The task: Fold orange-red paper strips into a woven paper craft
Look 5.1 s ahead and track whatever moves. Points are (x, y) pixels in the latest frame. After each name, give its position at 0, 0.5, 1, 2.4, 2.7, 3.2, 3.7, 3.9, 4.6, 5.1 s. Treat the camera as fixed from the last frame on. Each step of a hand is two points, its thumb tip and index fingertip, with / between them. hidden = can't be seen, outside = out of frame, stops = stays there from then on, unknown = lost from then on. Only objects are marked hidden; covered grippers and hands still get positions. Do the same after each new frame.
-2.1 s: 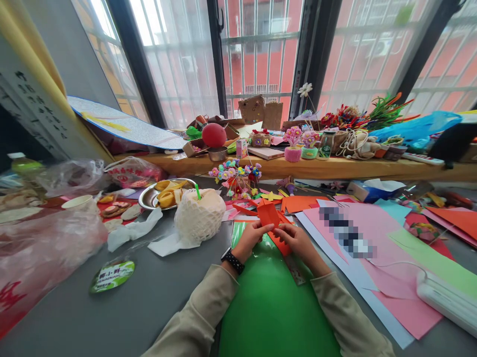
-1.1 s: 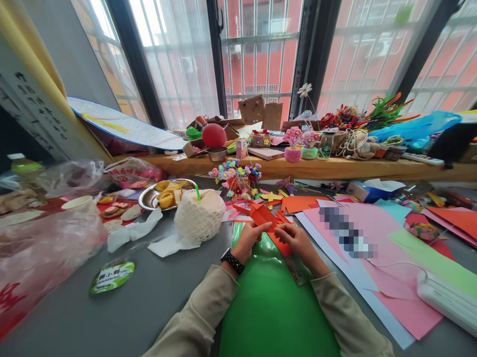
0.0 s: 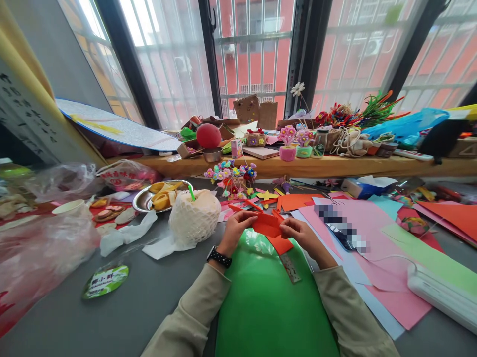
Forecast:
small orange-red folded paper: (267, 224) (268, 225) (270, 227) (270, 230) stops
left hand: (258, 218)/(258, 216) (262, 224)/(263, 220) (263, 222)/(265, 221) (267, 226)/(268, 224) (267, 226)/(268, 224) (268, 228)/(269, 228) (268, 226)/(268, 228) (266, 224)/(266, 227) (270, 228)/(270, 231) (270, 229)/(269, 232)
right hand: (282, 227)/(281, 230) (283, 225)/(278, 219) (286, 229)/(276, 223) (280, 224)/(277, 226) (280, 222)/(278, 228) (276, 228)/(275, 228) (276, 227)/(277, 230) stops

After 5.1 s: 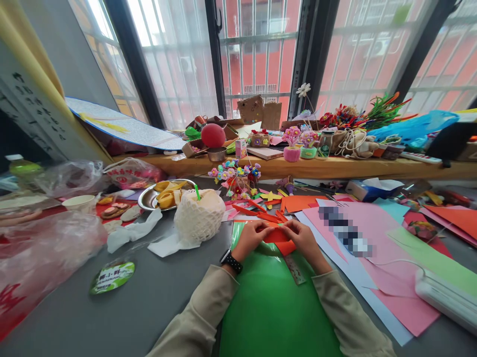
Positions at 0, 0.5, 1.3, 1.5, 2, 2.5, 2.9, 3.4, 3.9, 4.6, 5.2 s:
small orange-red folded paper: (276, 234) (270, 222) (268, 223) (269, 224) (272, 226) stops
left hand: (274, 229)/(273, 233) (267, 220)/(267, 223) (271, 225)/(271, 223) (271, 226)/(272, 223) (270, 225)/(271, 223) (270, 221)/(273, 226) (273, 226)/(274, 227) stops
right hand: (280, 228)/(281, 232) (285, 223)/(283, 219) (282, 227)/(280, 226) (283, 226)/(281, 223) (285, 227)/(279, 220) (284, 229)/(278, 223) (282, 226)/(277, 225) stops

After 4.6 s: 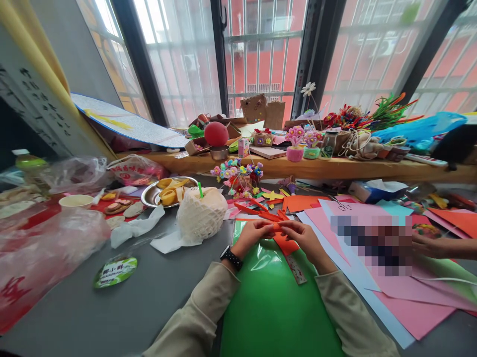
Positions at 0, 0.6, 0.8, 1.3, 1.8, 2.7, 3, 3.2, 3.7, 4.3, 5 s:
left hand: (275, 227)/(276, 226) (276, 226)/(278, 226) (276, 226)/(277, 227) (275, 225)/(276, 224) (273, 222)/(275, 223) (272, 223)/(274, 219) (274, 225)/(274, 225) (274, 225)/(274, 225) (271, 222)/(268, 215) (273, 225)/(276, 224) (272, 222)/(274, 224)
right hand: (283, 228)/(278, 225) (284, 226)/(281, 227) (284, 227)/(281, 226) (284, 226)/(282, 226) (285, 226)/(282, 225) (287, 225)/(283, 224) (285, 226)/(280, 225) (283, 227)/(280, 225) (279, 233)/(276, 234) stops

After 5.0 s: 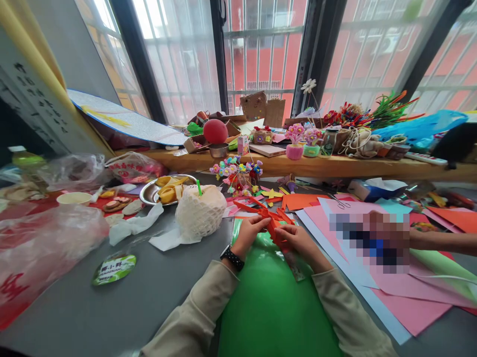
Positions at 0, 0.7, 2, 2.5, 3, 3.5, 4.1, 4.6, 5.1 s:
small orange-red folded paper: (273, 225) (269, 223) (272, 225) (272, 226) (275, 232) (280, 236) (280, 234) (278, 234) (278, 227)
left hand: (271, 220)/(273, 222) (264, 215)/(267, 215) (269, 217)/(271, 217) (267, 217)/(268, 218) (274, 223)/(274, 227) (282, 234)/(279, 240) (284, 238)/(280, 245) (283, 233)/(285, 238) (279, 229)/(277, 231)
right hand: (276, 231)/(274, 235) (277, 231)/(272, 224) (278, 229)/(274, 233) (276, 231)/(276, 237) (277, 228)/(278, 235) (281, 224)/(282, 229) (284, 221)/(283, 230) (283, 222)/(286, 232) (283, 223)/(283, 228)

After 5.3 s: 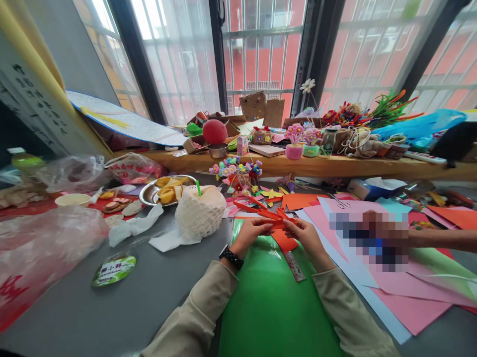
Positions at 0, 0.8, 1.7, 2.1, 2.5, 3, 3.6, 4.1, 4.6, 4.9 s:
left hand: (275, 226)/(275, 221) (276, 224)/(275, 223) (274, 223)/(275, 222) (275, 226)/(273, 220) (277, 227)/(274, 223) (280, 232)/(280, 234) (277, 228)/(276, 230) (275, 224)/(274, 223) stops

